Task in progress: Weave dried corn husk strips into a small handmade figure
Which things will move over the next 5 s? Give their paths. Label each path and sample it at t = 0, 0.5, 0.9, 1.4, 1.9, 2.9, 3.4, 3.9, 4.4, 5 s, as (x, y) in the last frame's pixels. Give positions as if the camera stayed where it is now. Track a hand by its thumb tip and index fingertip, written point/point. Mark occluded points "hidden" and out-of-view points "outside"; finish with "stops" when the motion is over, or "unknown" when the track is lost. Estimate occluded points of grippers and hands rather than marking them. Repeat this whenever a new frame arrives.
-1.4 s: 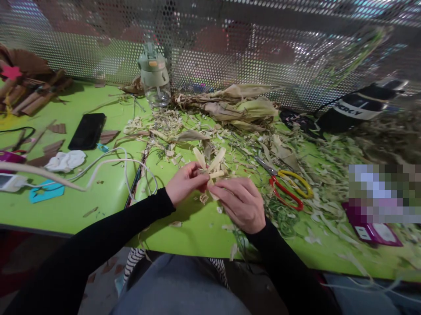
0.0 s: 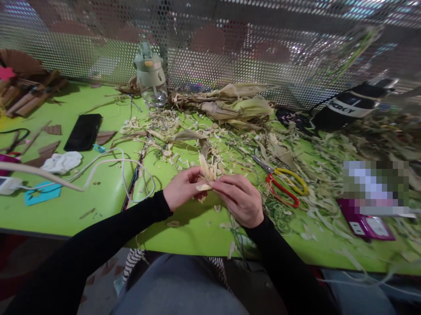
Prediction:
small woven corn husk figure: (207, 178) (208, 172) (209, 180) (208, 190) (208, 192) (212, 201) (214, 198) (218, 199) (218, 198) (218, 195)
left hand: (215, 183)/(208, 182) (209, 174)/(208, 186) (212, 185)/(208, 194) (220, 185)/(212, 197) (215, 185)/(211, 197) (214, 201)/(211, 205) (211, 201)/(214, 194) (221, 198)/(216, 195) (221, 200)/(219, 197) (221, 197)/(220, 192)
right hand: (216, 188)/(208, 184) (215, 180)/(210, 175) (217, 180)/(209, 178) (212, 187)/(210, 184) (213, 192)/(208, 186) (218, 197)/(217, 203) (222, 193)/(217, 196) (223, 194)/(218, 197) (222, 193)/(223, 195) (224, 190)/(223, 194)

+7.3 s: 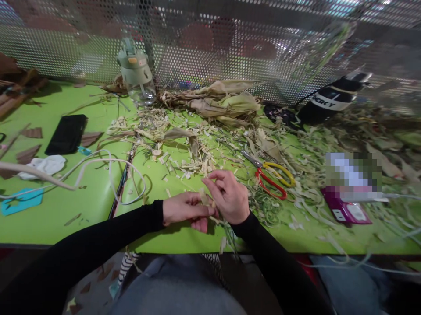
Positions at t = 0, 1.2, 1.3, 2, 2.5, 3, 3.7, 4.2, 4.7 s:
small woven corn husk figure: (208, 200) (201, 173) (201, 172) (197, 170) (198, 177) (211, 202) (211, 198) (212, 195) (209, 190)
left hand: (221, 205)/(213, 218) (206, 174)/(205, 167) (207, 173)/(205, 167) (205, 173)/(205, 166) (207, 185)/(202, 183) (216, 202)/(209, 213) (222, 197)/(217, 202) (216, 200)/(209, 211) (216, 190)/(212, 198)
right hand: (208, 179)/(212, 176) (196, 189)/(204, 202) (196, 190)/(204, 204) (200, 184)/(211, 198) (215, 174)/(218, 187) (204, 183)/(205, 188) (210, 183)/(216, 198) (217, 174)/(220, 188) (210, 181)/(215, 194)

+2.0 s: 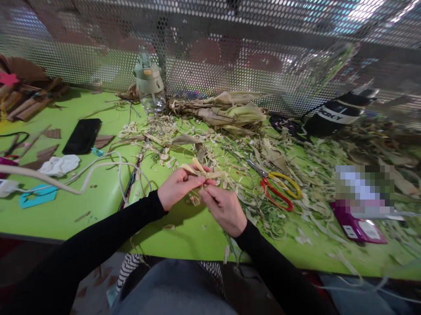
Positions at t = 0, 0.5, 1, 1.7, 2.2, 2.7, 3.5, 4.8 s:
small woven corn husk figure: (203, 175) (203, 182) (216, 208) (216, 204) (217, 201) (214, 195) (205, 173) (208, 169)
left hand: (211, 179)/(211, 172) (212, 191)/(207, 189) (220, 208)/(213, 219) (227, 203)/(222, 208) (221, 206)/(213, 216) (221, 196)/(216, 203) (205, 175)/(211, 171) (210, 173)/(210, 173)
right hand: (205, 189)/(215, 204) (220, 180)/(222, 193) (209, 189)/(209, 193) (215, 188)/(221, 204) (222, 180)/(224, 195) (215, 186)/(219, 200) (233, 172)/(224, 188) (219, 175)/(217, 171)

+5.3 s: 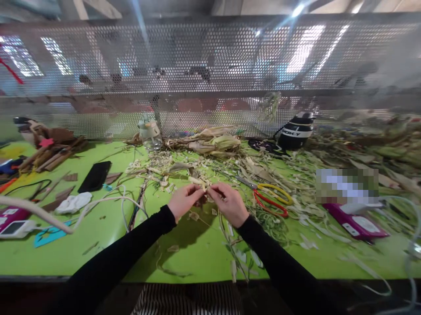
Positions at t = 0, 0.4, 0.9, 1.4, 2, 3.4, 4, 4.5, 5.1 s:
small woven corn husk figure: (203, 186) (204, 191) (201, 186) (203, 189) (204, 185) (206, 184) (203, 188) (202, 201) (202, 187)
left hand: (208, 187)/(204, 195) (206, 195)/(206, 201) (205, 192)/(204, 191) (206, 193)/(207, 187) (203, 187)/(202, 183) (203, 192)/(205, 185) (204, 191)/(204, 188) (207, 205)/(203, 202) (202, 189)/(203, 183)
right hand: (208, 189)/(208, 192) (207, 189)/(205, 192) (208, 192)/(209, 189) (208, 194)/(211, 205) (213, 187)/(210, 194) (209, 191)/(208, 193) (206, 193)/(207, 200) (205, 205)/(215, 216) (198, 198)/(196, 199)

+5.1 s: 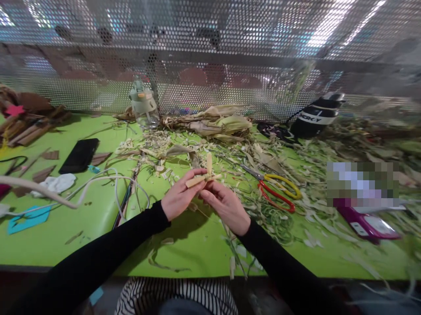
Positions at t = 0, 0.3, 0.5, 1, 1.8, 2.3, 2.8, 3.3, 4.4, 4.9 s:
small woven corn husk figure: (206, 177) (204, 175) (201, 173) (201, 181) (207, 191) (208, 196) (208, 188) (205, 181) (205, 184) (208, 194)
left hand: (207, 180)/(207, 172) (209, 180)/(205, 172) (210, 181)/(202, 173) (205, 184)/(201, 182) (210, 197)/(208, 189) (214, 202)/(212, 202) (209, 194)/(213, 189) (205, 190)/(207, 175) (212, 195)/(206, 185) (215, 204)/(208, 196)
right hand: (201, 190)/(198, 190) (203, 188)/(203, 192) (208, 186)/(204, 188) (204, 194)/(203, 194) (211, 196)/(219, 213) (213, 186)/(224, 204) (229, 175)/(233, 191) (207, 188)/(208, 195) (210, 192)/(207, 193) (212, 196)/(221, 210)

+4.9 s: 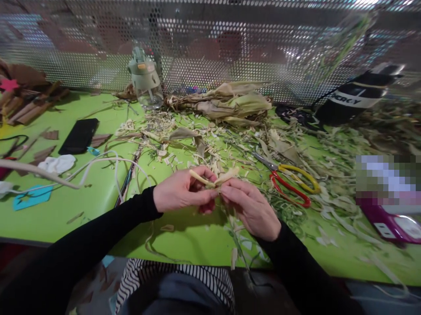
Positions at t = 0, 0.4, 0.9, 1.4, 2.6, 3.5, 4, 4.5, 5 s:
small woven corn husk figure: (214, 183) (213, 184) (208, 162) (209, 166) (211, 161) (216, 171) (211, 166) (211, 168) (210, 175)
left hand: (222, 195)/(214, 186) (224, 191)/(212, 184) (203, 170)/(215, 156) (206, 172)/(203, 173) (211, 165)/(206, 151) (218, 179)/(212, 167) (216, 174)/(210, 163) (214, 175)/(207, 165) (215, 181)/(217, 171)
right hand: (219, 186)/(227, 202) (222, 186)/(233, 203) (207, 176)/(206, 179) (208, 177)/(211, 179) (210, 177)/(208, 174) (210, 183)/(222, 176) (217, 182)/(211, 180) (221, 180)/(216, 175) (217, 183)/(214, 190)

